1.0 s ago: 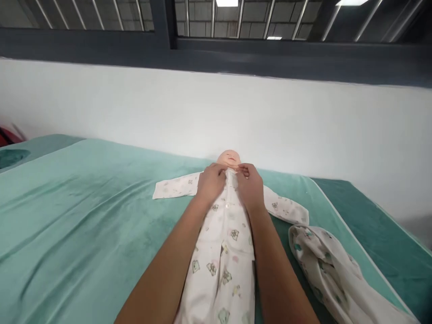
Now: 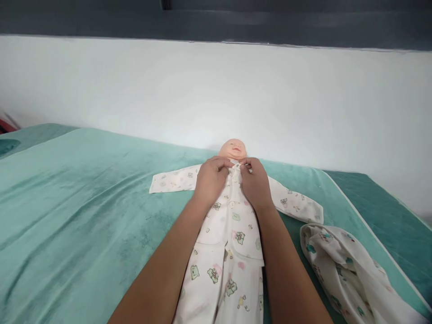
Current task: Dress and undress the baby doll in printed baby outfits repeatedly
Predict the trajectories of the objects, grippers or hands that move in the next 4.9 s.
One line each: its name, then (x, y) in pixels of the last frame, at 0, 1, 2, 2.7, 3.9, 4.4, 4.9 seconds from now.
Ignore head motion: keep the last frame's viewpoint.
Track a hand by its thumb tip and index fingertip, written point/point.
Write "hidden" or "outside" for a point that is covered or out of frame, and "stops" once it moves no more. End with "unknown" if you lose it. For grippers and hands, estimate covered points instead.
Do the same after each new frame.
white bear-print baby shirt: (230, 207) (229, 210) (229, 209) (226, 210) (227, 212) (225, 208) (199, 197)
left hand: (225, 167)/(235, 166) (228, 185)/(238, 182) (227, 187)/(236, 187) (232, 212)/(230, 209) (229, 206)/(230, 209) (227, 196)/(222, 191) (183, 171)/(181, 171)
right hand: (244, 166)/(240, 164) (240, 182)/(241, 182) (243, 183)/(241, 178) (231, 186)/(229, 194) (232, 187)/(234, 196) (252, 183)/(250, 185) (265, 188)/(258, 175)

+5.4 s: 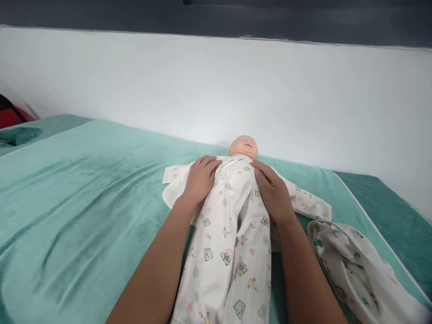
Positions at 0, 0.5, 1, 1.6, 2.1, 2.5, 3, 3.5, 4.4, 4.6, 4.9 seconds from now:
baby doll: (236, 202) (236, 202) (236, 202) (236, 202) (230, 198) (234, 199) (255, 204) (239, 197) (232, 193) (226, 187) (225, 185)
white bear-print baby shirt: (181, 187) (197, 200) (196, 200) (196, 202) (196, 203) (196, 204) (209, 198) (198, 196) (276, 212) stops
left hand: (215, 168)/(224, 163) (199, 163)/(207, 162) (199, 165)/(206, 162) (203, 172)/(208, 162) (203, 173)/(205, 159) (203, 174)/(204, 158) (202, 169)/(197, 167) (191, 166)/(191, 162) (271, 185)/(268, 185) (274, 189)/(274, 188) (269, 181)/(271, 179)
right hand: (257, 170)/(249, 163) (278, 177)/(268, 169) (261, 165)/(254, 162) (268, 166)/(265, 177) (212, 168)/(210, 164) (208, 170)/(205, 167) (228, 161)/(225, 162) (223, 154)/(218, 152) (286, 183)/(281, 177) (286, 183)/(281, 177) (292, 184)/(285, 177)

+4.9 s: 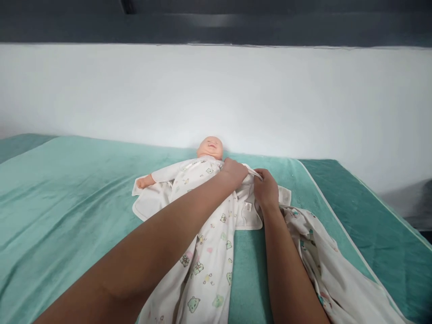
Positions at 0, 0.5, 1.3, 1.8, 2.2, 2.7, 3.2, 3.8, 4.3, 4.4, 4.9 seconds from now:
baby doll: (196, 187) (186, 195) (193, 196) stops
white bear-print baby shirt: (247, 203) (242, 198) (247, 194) stops
white bear-print baby pants: (206, 261) (206, 261) (206, 261) (193, 247) (189, 258) (192, 269) (193, 253) (190, 267) (187, 264) (187, 264) (186, 272)
left hand: (236, 177)/(240, 175) (215, 164)/(222, 161) (191, 167)/(193, 163) (195, 170)/(192, 174) (190, 174)/(182, 188) (170, 223)/(167, 213) (170, 203)/(168, 207) (171, 227)/(156, 239) (167, 254)/(160, 239) (167, 259)/(161, 242) (162, 259)/(160, 259)
right hand: (257, 177)/(252, 171) (262, 174)/(265, 168) (231, 170)/(231, 164) (204, 179)/(210, 168) (201, 186)/(218, 194) (211, 228)/(219, 217) (218, 213)/(218, 209) (203, 240)/(217, 248) (191, 276)/(208, 239) (190, 282)/(209, 240) (194, 282)/(208, 281)

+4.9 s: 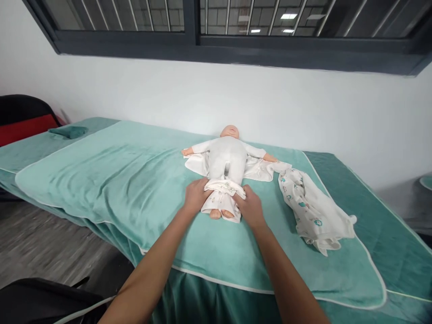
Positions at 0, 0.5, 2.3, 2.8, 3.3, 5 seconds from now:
baby doll: (227, 157) (227, 157) (227, 157) (227, 157) (227, 157) (167, 136)
white bear-print baby pants: (223, 198) (224, 200) (202, 144) (191, 168) (197, 190) (206, 198)
left hand: (212, 186)/(209, 188) (221, 215)/(216, 190) (192, 47)/(172, 72) (188, 136)/(193, 136) (191, 173)/(190, 163) (159, 133)/(161, 140)
right hand: (233, 193)/(239, 196) (222, 209)/(235, 205) (284, 37)/(254, 121) (188, 84)/(196, 111) (205, 152)/(207, 146) (174, 119)/(179, 121)

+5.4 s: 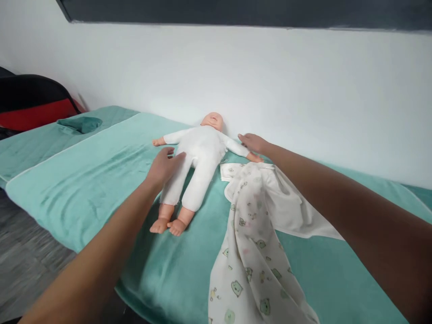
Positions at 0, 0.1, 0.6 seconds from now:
white bear-print baby shirt: (290, 205) (290, 205) (333, 224)
left hand: (184, 150)/(180, 150) (187, 155)/(185, 154) (274, 217)/(281, 209)
right hand: (236, 135)/(241, 145) (252, 147)/(260, 155) (298, 195)/(282, 192)

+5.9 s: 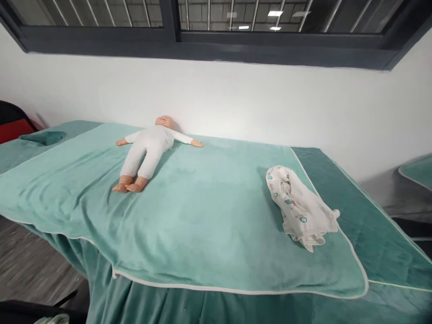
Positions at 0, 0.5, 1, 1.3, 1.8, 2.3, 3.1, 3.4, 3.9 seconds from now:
white baby garment with teal print: (300, 208) (300, 208) (300, 208) (295, 210) (314, 193) (318, 170) (254, 191) (253, 201) (250, 202)

